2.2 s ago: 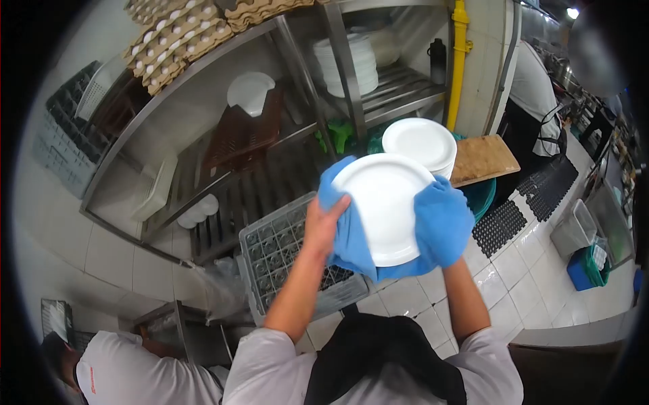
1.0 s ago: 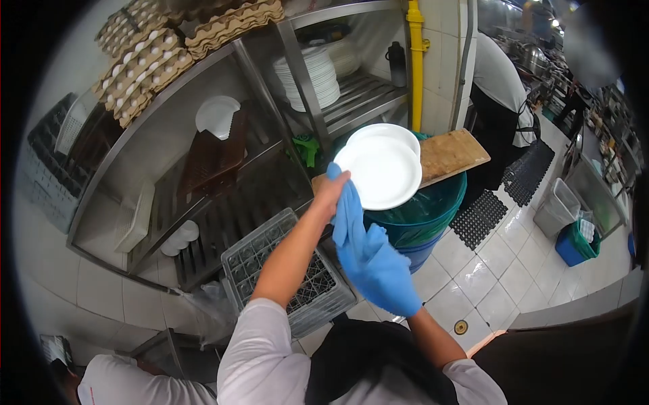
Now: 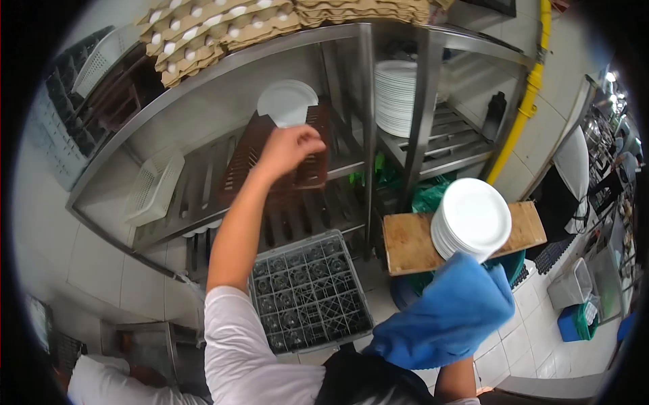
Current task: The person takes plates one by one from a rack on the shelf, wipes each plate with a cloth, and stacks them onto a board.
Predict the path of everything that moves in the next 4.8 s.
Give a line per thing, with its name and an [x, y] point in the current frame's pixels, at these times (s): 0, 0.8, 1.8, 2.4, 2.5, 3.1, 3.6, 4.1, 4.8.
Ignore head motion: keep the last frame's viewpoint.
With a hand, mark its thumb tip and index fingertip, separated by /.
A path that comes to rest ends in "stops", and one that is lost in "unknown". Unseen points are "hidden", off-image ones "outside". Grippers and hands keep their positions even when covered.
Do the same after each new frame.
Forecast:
blue cloth: [451, 314] [399, 271] [466, 318] [367, 336] [355, 352] [390, 334] [410, 315] [427, 328] [399, 360]
white round plate: [287, 102] [289, 96] [432, 257] [344, 310] [323, 326] [362, 306] [428, 316] [428, 269] [408, 292]
left hand: [320, 147]/[317, 137] [269, 80]/[273, 75] [365, 332]/[366, 314] [393, 360]/[393, 322] [381, 389]/[371, 343] [405, 366]/[411, 326] [406, 320]/[437, 292] [407, 303]/[403, 286] [440, 296]/[452, 256]
right hand: [445, 280]/[451, 274] [394, 251]/[400, 240] [458, 305]/[466, 291] [389, 322]/[389, 304] [371, 331]/[368, 313] [407, 323]/[407, 311] [450, 326]/[454, 319] [440, 307]/[447, 298] [448, 287]/[448, 275]

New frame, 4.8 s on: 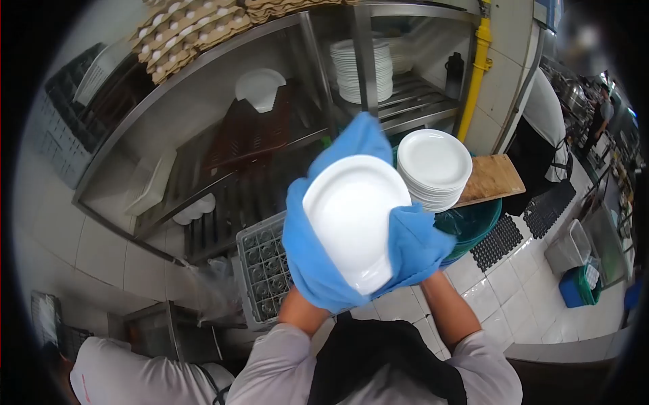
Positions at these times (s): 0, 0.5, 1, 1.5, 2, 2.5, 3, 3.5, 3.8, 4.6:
blue cloth: [350, 283] [418, 249] [426, 254] [417, 237] [352, 213] [361, 194] [380, 201] [437, 273] [393, 280] [323, 253]
white round plate: [357, 221] [425, 196] [436, 154] stops
white round plate: [260, 88] [260, 88] [260, 88] [260, 88] [264, 88] [258, 79] [278, 119] [409, 210] [419, 218] [336, 250]
left hand: [349, 188]/[358, 157] [398, 202]/[404, 200] [390, 167]/[391, 168] [303, 153]/[310, 132] [255, 76]/[254, 67] [242, 68]/[243, 63] [236, 114]/[229, 111] [379, 291]/[379, 277] [304, 247]/[266, 229] [354, 257]/[339, 221]
right hand: [403, 220]/[402, 210] [427, 238]/[430, 232] [452, 267]/[451, 260] [411, 217]/[413, 209] [355, 207]/[358, 202] [366, 186]/[369, 181] [365, 196]/[366, 191] [433, 244]/[433, 239] [451, 244]/[451, 238] [352, 276]/[349, 272]

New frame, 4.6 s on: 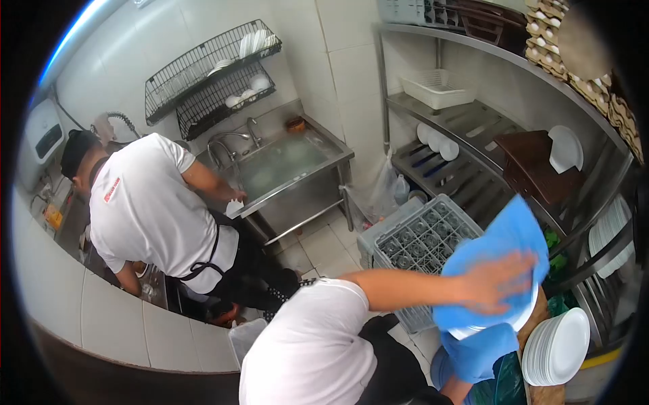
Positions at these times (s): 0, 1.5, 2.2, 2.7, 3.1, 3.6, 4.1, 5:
blue cloth: [492, 289] [509, 359] [493, 372] [516, 393] [534, 299] [532, 252] [528, 230] [534, 278]
white round plate: [495, 299] [515, 314] [556, 344] [570, 347] stops
white round plate: [566, 148] [566, 148] [566, 148] [566, 148] [566, 148] [566, 156] [564, 153] [538, 223]
brown plastic dish rack: [537, 167] [537, 167] [537, 167] [537, 167] [537, 167] [537, 167] [540, 181] [544, 153]
left hand: [495, 317]/[524, 291] [547, 263]/[559, 273] [560, 313]/[554, 317] [541, 303]/[546, 304] [568, 152]/[569, 145] [570, 136]/[572, 131] [566, 130]/[568, 128] [535, 178]/[533, 177]
right hand: [478, 322]/[481, 318] [523, 340]/[529, 333] [482, 379]/[487, 380] [545, 391]/[545, 396] [531, 283]/[544, 283] [542, 247]/[540, 256] [527, 208]/[533, 219] [531, 261]/[542, 257]

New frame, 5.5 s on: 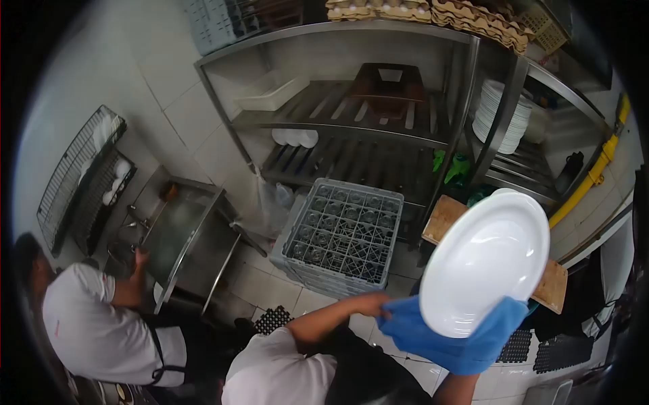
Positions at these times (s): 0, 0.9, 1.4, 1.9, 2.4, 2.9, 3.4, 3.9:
blue cloth: [456, 339] [384, 328] [390, 315] [373, 344] [359, 340] [346, 352] [415, 341] [507, 315]
white round plate: [485, 263] [392, 287] [392, 323] [393, 290] [386, 283] [391, 288] [468, 271] [522, 225]
left hand: [384, 313]/[393, 302] [393, 332]/[417, 304] [354, 322]/[394, 288] [365, 318]/[369, 297] [341, 292]/[346, 277] [364, 293]/[378, 295] [441, 255]/[442, 260] [497, 220]/[490, 229]
right hand: [463, 312]/[480, 303] [391, 332]/[402, 329] [402, 359]/[412, 341] [396, 330]/[396, 335] [395, 323]/[402, 318] [421, 320]/[414, 329] [428, 340]/[433, 342] [533, 352]/[538, 342]

